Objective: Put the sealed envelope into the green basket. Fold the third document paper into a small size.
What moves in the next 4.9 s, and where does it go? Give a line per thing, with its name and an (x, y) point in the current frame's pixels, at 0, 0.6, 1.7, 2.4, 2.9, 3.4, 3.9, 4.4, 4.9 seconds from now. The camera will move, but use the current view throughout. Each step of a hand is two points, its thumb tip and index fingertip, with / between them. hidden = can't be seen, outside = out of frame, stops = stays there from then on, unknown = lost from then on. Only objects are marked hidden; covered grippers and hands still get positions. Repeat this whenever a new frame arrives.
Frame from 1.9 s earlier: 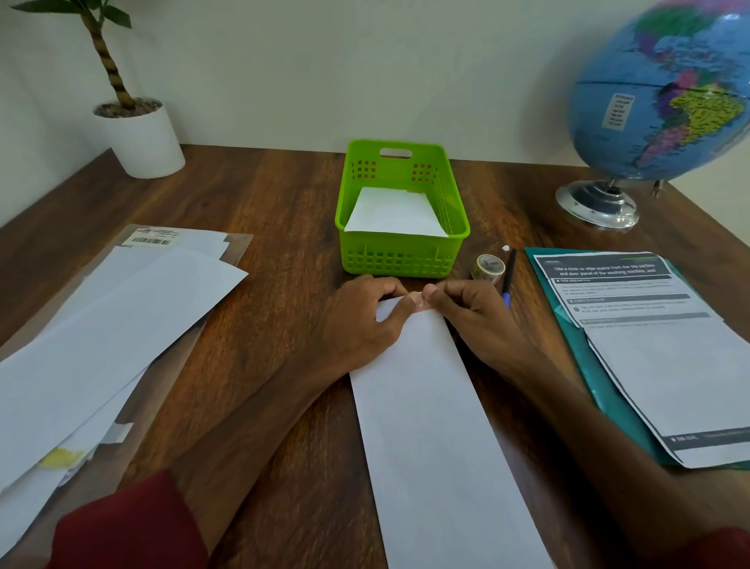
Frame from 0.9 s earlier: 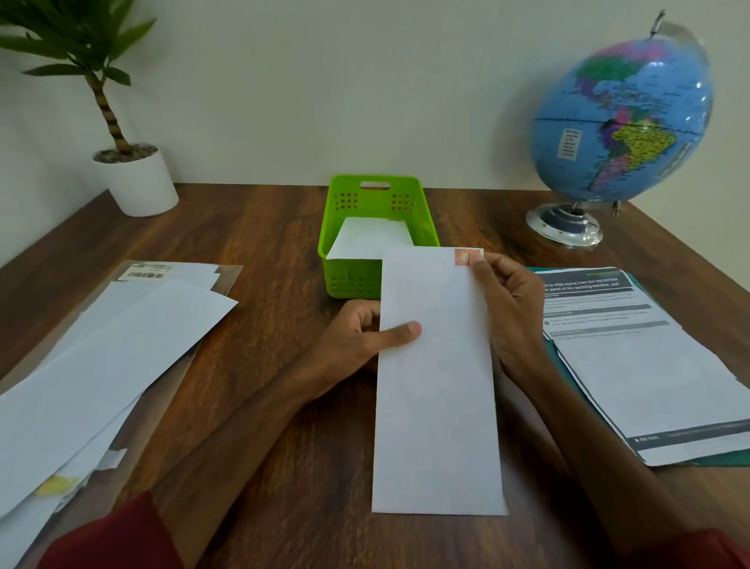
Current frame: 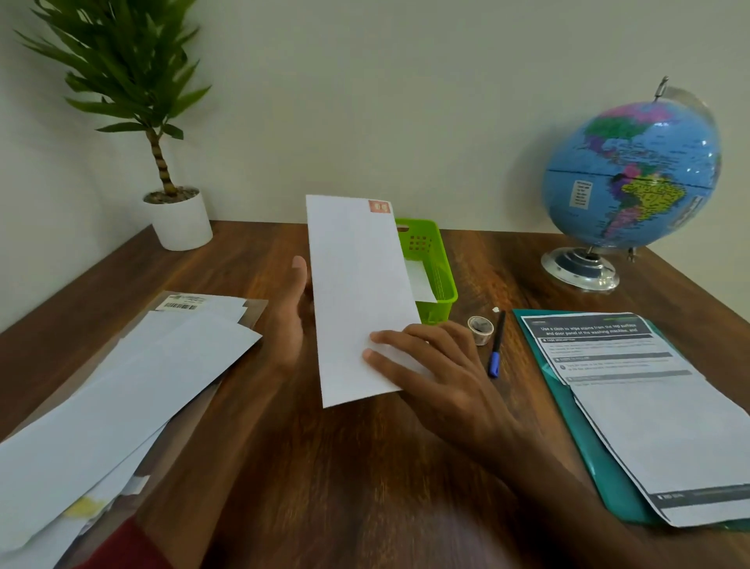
white envelope with stamp-patterned tape: (361, 299) (396, 287) (389, 276) stops
printed document paper: (635, 402) (635, 402) (635, 402) (635, 402) (666, 413) (662, 432) (495, 427) (420, 417) (424, 422)
left hand: (304, 263)/(337, 269) (345, 306)/(348, 287) (355, 309)/(347, 281) (362, 338)/(370, 297) (397, 379)/(424, 363) (409, 384)/(431, 376) (412, 343)/(424, 344) (372, 333)/(372, 331) (353, 308)/(373, 310)
right hand: (394, 379)/(376, 342) (431, 327)/(411, 299) (414, 302)/(409, 278) (499, 323)/(506, 301) (559, 391)/(582, 396) (570, 381)/(580, 385) (389, 387)/(396, 382) (487, 335)/(515, 312) (501, 339)/(497, 331)

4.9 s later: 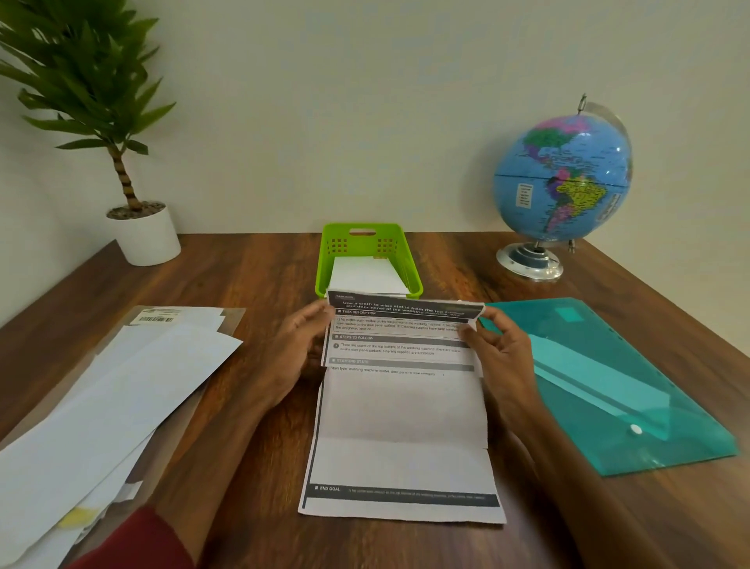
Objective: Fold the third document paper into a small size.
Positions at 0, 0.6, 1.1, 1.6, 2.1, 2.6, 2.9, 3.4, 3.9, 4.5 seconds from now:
printed document paper: (402, 405) (399, 403) (405, 397) (411, 395) (402, 390) (394, 365) (408, 354) (408, 360) (391, 352) (381, 384)
left hand: (331, 306)/(349, 308) (348, 330)/(348, 308) (354, 325)/(351, 316) (322, 295)/(361, 333) (354, 357)/(354, 327) (341, 329)/(344, 313) (349, 326)/(358, 329) (349, 362)/(355, 324) (328, 347)/(337, 334) (266, 382)/(221, 331)
right hand: (464, 324)/(460, 317) (465, 326)/(465, 312) (467, 331)/(457, 322) (468, 331)/(462, 319) (473, 337)/(460, 315) (442, 359)/(442, 338) (452, 346)/(454, 330) (475, 340)/(447, 334) (454, 368)/(439, 354) (458, 386)/(418, 372)

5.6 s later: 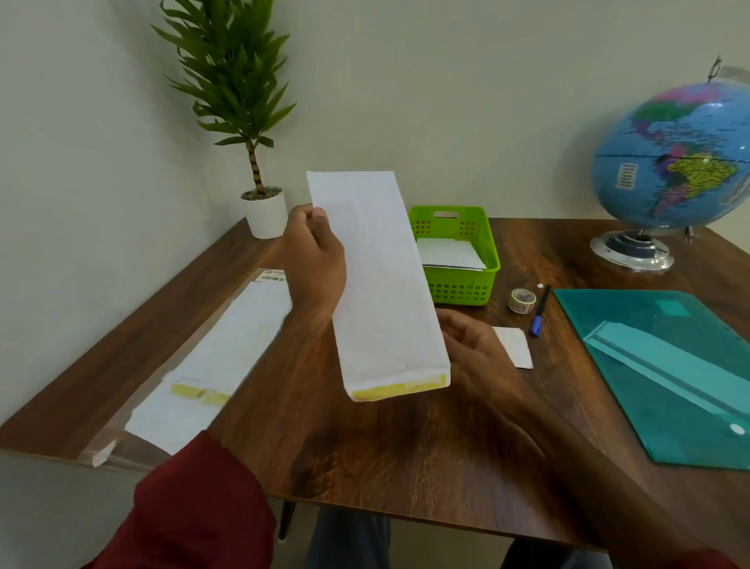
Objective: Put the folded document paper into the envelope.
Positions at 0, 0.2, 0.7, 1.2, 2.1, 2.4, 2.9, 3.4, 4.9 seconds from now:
printed document paper: (507, 346) (507, 346) (507, 346) (507, 346) (470, 331) (441, 337) (466, 326) (462, 321) (447, 311)
white envelope with yellow flap strip: (381, 285) (356, 294) (374, 335) (384, 324) (363, 302) (344, 301) (334, 298) (339, 304) (348, 310)
left hand: (316, 208)/(319, 207) (288, 233)/(294, 231) (363, 324)/(316, 276) (436, 383)/(444, 298) (409, 351)/(425, 278) (390, 345)/(399, 270) (379, 339)/(380, 261) (392, 349)/(393, 270) (418, 351)/(402, 277)
right hand: (428, 331)/(418, 316) (434, 324)/(418, 332) (433, 356)/(430, 322) (462, 328)/(458, 312) (461, 341)/(466, 312) (452, 356)/(463, 322) (489, 333)/(493, 306) (487, 332)/(488, 306) (479, 330)/(489, 309)

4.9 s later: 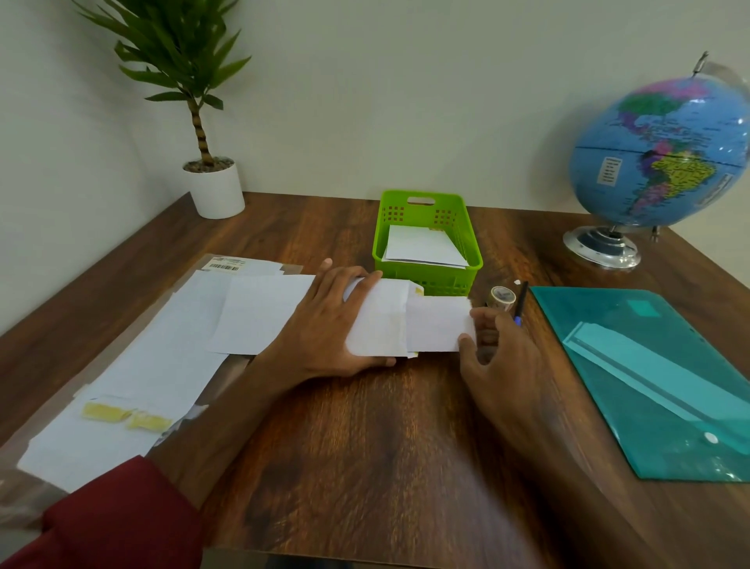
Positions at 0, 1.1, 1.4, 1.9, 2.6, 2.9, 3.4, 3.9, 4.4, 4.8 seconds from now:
white envelope with yellow flap strip: (314, 316) (334, 330) (334, 330) (360, 330) (354, 328) (337, 347) (337, 352) (340, 359) (359, 351) (361, 348)
left hand: (394, 360)/(377, 274) (413, 373)/(397, 286) (413, 373)/(397, 287) (388, 362)/(409, 297) (383, 381)/(399, 341) (360, 413)/(369, 373) (360, 428)/(355, 406) (350, 415)/(342, 393) (345, 418)/(365, 403) (352, 424)/(366, 412)
right hand: (462, 336)/(472, 312) (446, 340)/(443, 313) (452, 340)/(451, 310) (458, 337)/(457, 311) (431, 357)/(429, 338) (417, 370)/(406, 361) (405, 401)/(403, 394) (404, 395)/(403, 389) (409, 384)/(406, 358) (399, 399)/(400, 363)

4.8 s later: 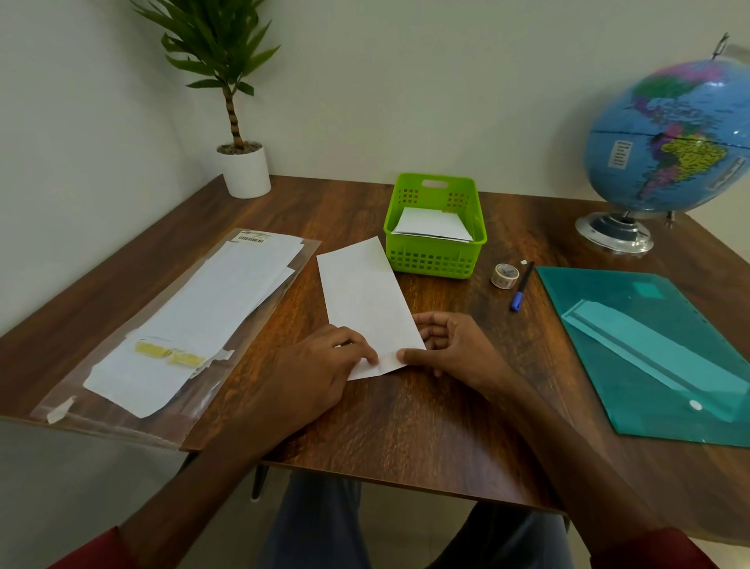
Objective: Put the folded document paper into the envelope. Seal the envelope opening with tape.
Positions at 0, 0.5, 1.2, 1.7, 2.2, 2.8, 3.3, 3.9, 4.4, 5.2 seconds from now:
white envelope with yellow flap strip: (367, 305) (350, 282) (416, 335) (418, 352) (422, 350) (424, 371) stops
small roll of patterned tape: (505, 276) (505, 276) (505, 276) (505, 276) (505, 276) (484, 275) (455, 282) (441, 288) (442, 288) (448, 294)
left hand: (357, 371)/(370, 363) (381, 345)/(379, 328) (362, 353)/(361, 340) (408, 348)/(410, 337) (444, 310)/(440, 306) (453, 294)/(449, 280) (457, 294)/(448, 267) (450, 299)/(441, 270) (451, 299)/(442, 270) (450, 306)/(449, 277)
right hand: (400, 353)/(403, 324) (396, 317)/(403, 294) (429, 414)/(408, 368) (403, 419)/(394, 408) (511, 300)/(508, 288) (484, 290)/(486, 281) (463, 298)/(453, 289) (459, 295)/(458, 285) (469, 286)/(462, 279) (476, 292)/(472, 289)

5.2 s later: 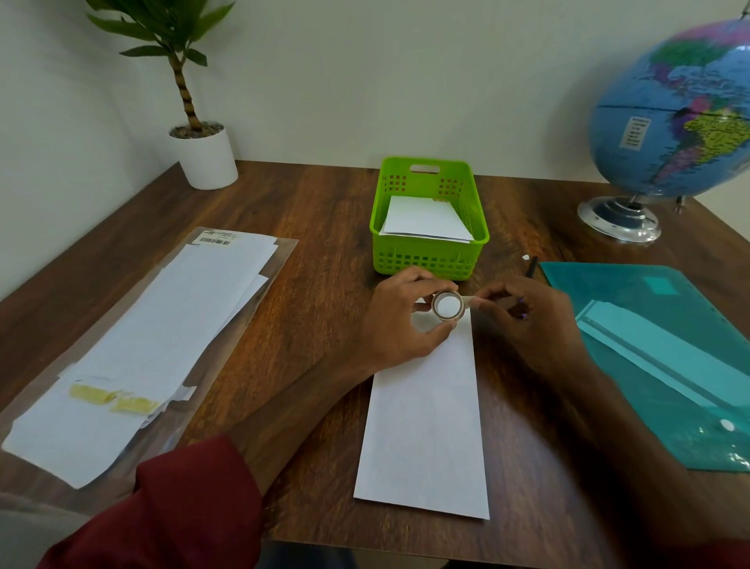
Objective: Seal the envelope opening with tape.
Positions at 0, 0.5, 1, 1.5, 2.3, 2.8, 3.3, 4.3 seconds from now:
small roll of patterned tape: (448, 305) (446, 303) (484, 287) (472, 288) (489, 282) (499, 279) stops
small piece of patterned tape: (472, 302) (501, 275) (501, 277) (482, 284) (452, 295) (452, 296) (453, 298) (472, 296)
left hand: (451, 320)/(449, 285) (448, 321)/(447, 283) (451, 324)/(445, 286) (448, 293)/(440, 293) (436, 291)/(441, 283) (447, 297)/(446, 291) (450, 301)/(443, 288) (455, 329)/(447, 285)
right hand: (480, 302)/(476, 299) (505, 276)/(497, 281) (504, 281)/(500, 283) (483, 306)/(476, 294) (468, 312)/(471, 292) (463, 302)/(460, 296) (473, 295)/(468, 293) (483, 292)/(477, 288)

